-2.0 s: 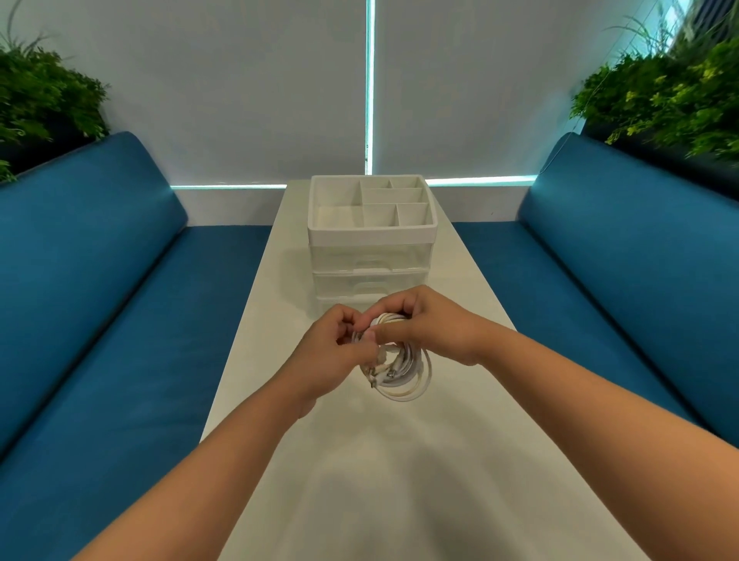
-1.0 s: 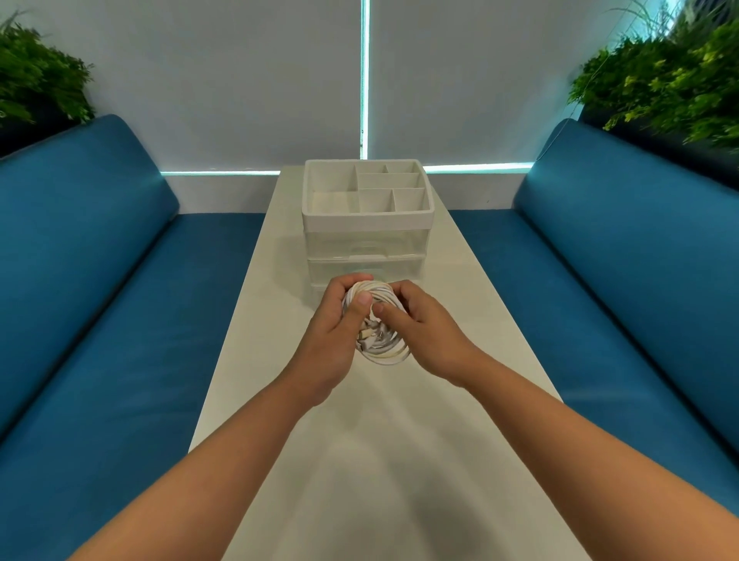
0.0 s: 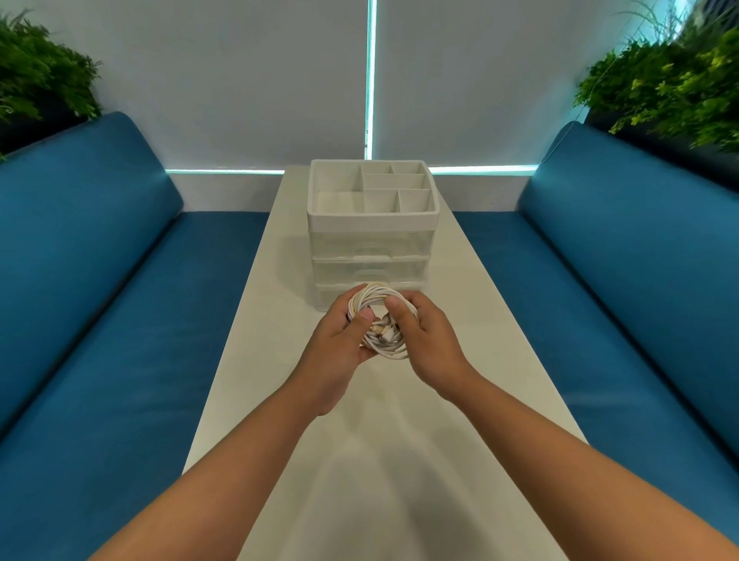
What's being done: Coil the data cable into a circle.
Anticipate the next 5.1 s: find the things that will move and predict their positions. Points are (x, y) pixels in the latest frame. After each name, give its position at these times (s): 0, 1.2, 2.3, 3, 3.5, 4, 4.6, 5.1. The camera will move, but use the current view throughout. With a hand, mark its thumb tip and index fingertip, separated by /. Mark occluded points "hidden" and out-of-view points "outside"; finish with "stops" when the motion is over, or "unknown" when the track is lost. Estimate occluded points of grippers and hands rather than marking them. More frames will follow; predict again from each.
coiled white data cable bundle: (382, 320) (402, 320) (397, 312) (398, 344) (393, 344) (394, 344) (392, 342) (384, 330)
left hand: (366, 310)/(377, 286) (386, 284)/(402, 295) (383, 290)/(403, 275) (384, 316)/(405, 320) (373, 327)/(391, 326) (370, 314)/(386, 306) (371, 322)/(387, 324) (364, 316)/(379, 313)
right hand: (390, 295)/(384, 293) (393, 273)/(390, 293) (403, 270)/(384, 284) (381, 288)/(377, 317) (381, 309)/(376, 317) (379, 308)/(378, 311) (381, 296)/(377, 309) (387, 320)/(373, 316)

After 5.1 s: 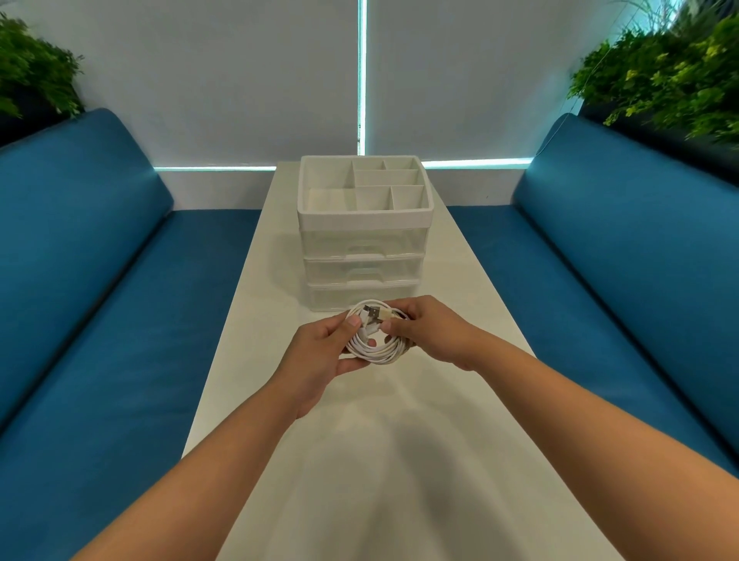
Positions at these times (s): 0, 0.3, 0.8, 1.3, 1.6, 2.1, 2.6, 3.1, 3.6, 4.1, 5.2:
left hand: (357, 319)/(373, 315) (354, 315)/(370, 310) (368, 325)/(380, 312) (359, 315)/(368, 302) (368, 319)/(376, 302) (361, 322)/(377, 312) (379, 327)/(374, 315) (364, 310)/(378, 311) (358, 311)/(367, 303) (361, 310)/(370, 312) (359, 327)/(370, 323)
right hand: (381, 322)/(367, 318) (385, 302)/(363, 309) (380, 334)/(369, 309) (382, 332)/(372, 308) (380, 332)/(384, 315) (375, 323)/(374, 315) (384, 312)/(374, 311) (370, 311)/(370, 308) (386, 302)/(379, 300) (380, 305)/(383, 304) (374, 314)/(367, 320)

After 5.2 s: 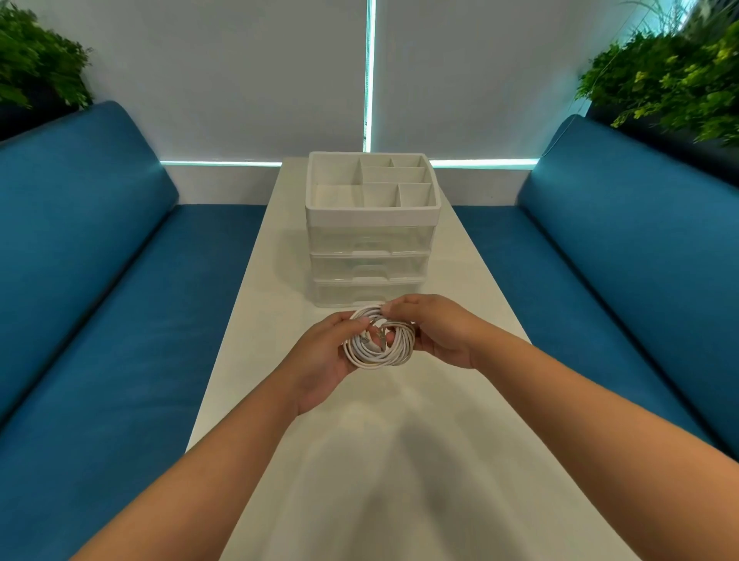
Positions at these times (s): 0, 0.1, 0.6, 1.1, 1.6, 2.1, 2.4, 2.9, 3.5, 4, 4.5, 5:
coiled white data cable bundle: (380, 338) (382, 336) (382, 336) (380, 325) (374, 327) (373, 328) (368, 335) (364, 355) (370, 354) (377, 340) (374, 338) (375, 344)
left hand: (366, 322)/(376, 319) (370, 323)/(380, 319) (376, 326)/(379, 317) (376, 329)/(380, 320) (361, 336)/(371, 324) (359, 336)/(367, 322) (359, 339)/(367, 323) (356, 346)/(364, 335) (364, 352)/(363, 332) (367, 338)/(372, 358) (367, 338)/(371, 344) (362, 342)/(369, 348)
right hand: (381, 309)/(374, 316) (382, 323)/(378, 321) (382, 324)/(384, 321) (389, 311)/(393, 302) (384, 310)/(378, 305) (387, 314)/(389, 297) (383, 326)/(384, 312) (366, 333)/(360, 336) (367, 345)/(371, 339) (376, 330)/(377, 324) (380, 330)/(371, 318) (382, 337)/(381, 322)

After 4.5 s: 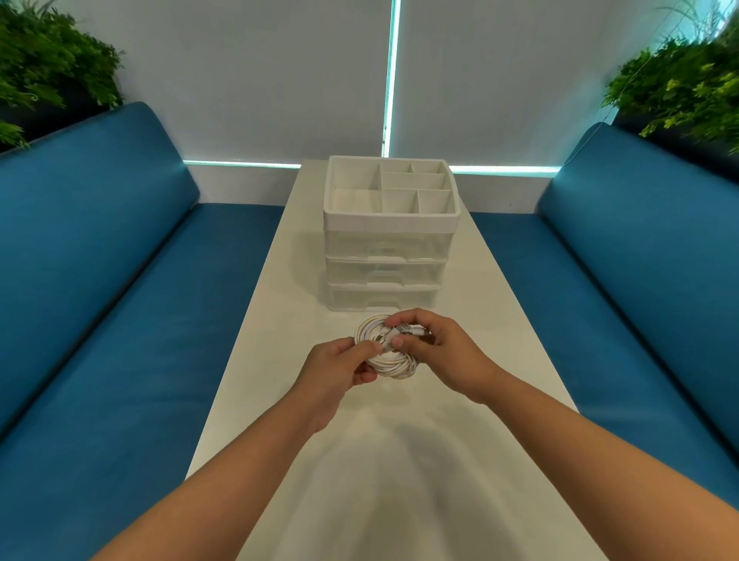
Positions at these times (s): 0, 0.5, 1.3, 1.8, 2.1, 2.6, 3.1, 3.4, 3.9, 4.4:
coiled white data cable bundle: (388, 346) (388, 352) (388, 358) (386, 363) (383, 361) (387, 362) (387, 359) (387, 360) (388, 352) (386, 350)
left hand: (380, 346)/(384, 352) (375, 350)/(383, 356) (380, 356)/(390, 354) (376, 363)/(386, 362) (374, 361)/(385, 358) (372, 357)/(385, 355) (376, 351)/(382, 357) (375, 348)/(381, 357) (379, 336)/(385, 351) (376, 331)/(378, 352)
right hand: (394, 338)/(385, 325) (396, 345)/(395, 330) (393, 355)/(384, 338) (391, 359)/(387, 349) (391, 348)/(379, 339) (393, 356)/(390, 341) (398, 358)/(396, 339) (396, 354)/(402, 339) (400, 355)/(393, 337) (394, 348)/(392, 339)

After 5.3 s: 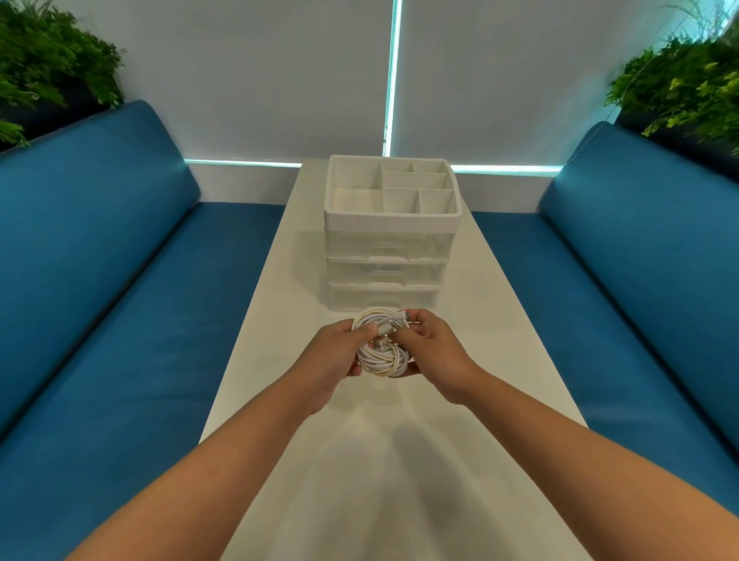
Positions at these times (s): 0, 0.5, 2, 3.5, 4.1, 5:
coiled white data cable bundle: (383, 341) (379, 342) (374, 353) (378, 338) (379, 330) (364, 323)
left hand: (375, 328)/(385, 333) (370, 326)/(378, 341) (375, 338)/(382, 344) (372, 336)/(389, 330) (370, 313)/(378, 330) (353, 306)/(365, 313)
right hand: (390, 330)/(388, 321) (390, 336)/(384, 321) (377, 350)/(385, 349) (382, 311)/(398, 331) (389, 303)/(394, 312) (384, 326)/(386, 328)

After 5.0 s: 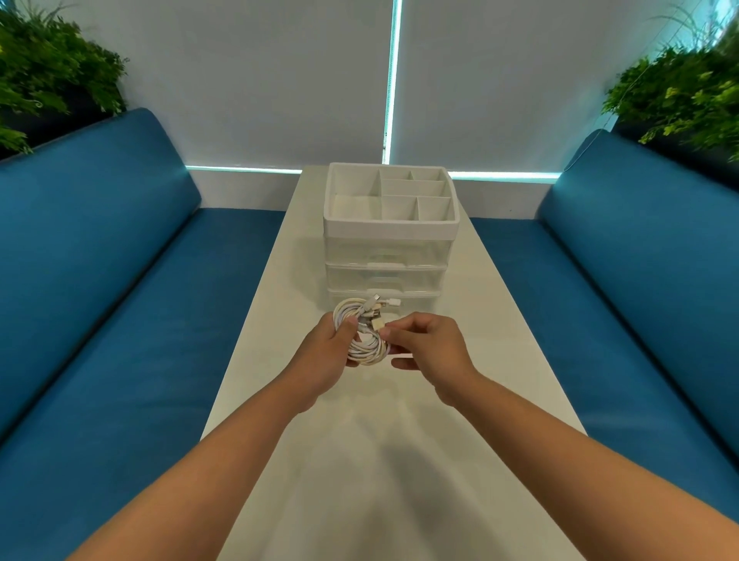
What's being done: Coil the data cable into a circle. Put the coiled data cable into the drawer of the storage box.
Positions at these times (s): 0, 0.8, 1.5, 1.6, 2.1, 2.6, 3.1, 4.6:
coiled white data cable bundle: (363, 330) (370, 333) (377, 327) (380, 329) (399, 342) (410, 348) (392, 332) (352, 328)
left hand: (351, 313)/(364, 320) (360, 316)/(371, 318) (371, 329)/(387, 325) (376, 330)/(395, 325) (406, 335)/(381, 307) (410, 337)/(410, 329) (386, 317)/(392, 326) (338, 296)/(348, 317)
right hand: (382, 333)/(384, 335) (374, 335)/(364, 333) (379, 336)/(377, 313) (387, 336)/(376, 316) (401, 343)/(374, 322) (408, 346)/(395, 320) (397, 295)/(388, 312) (358, 285)/(355, 321)

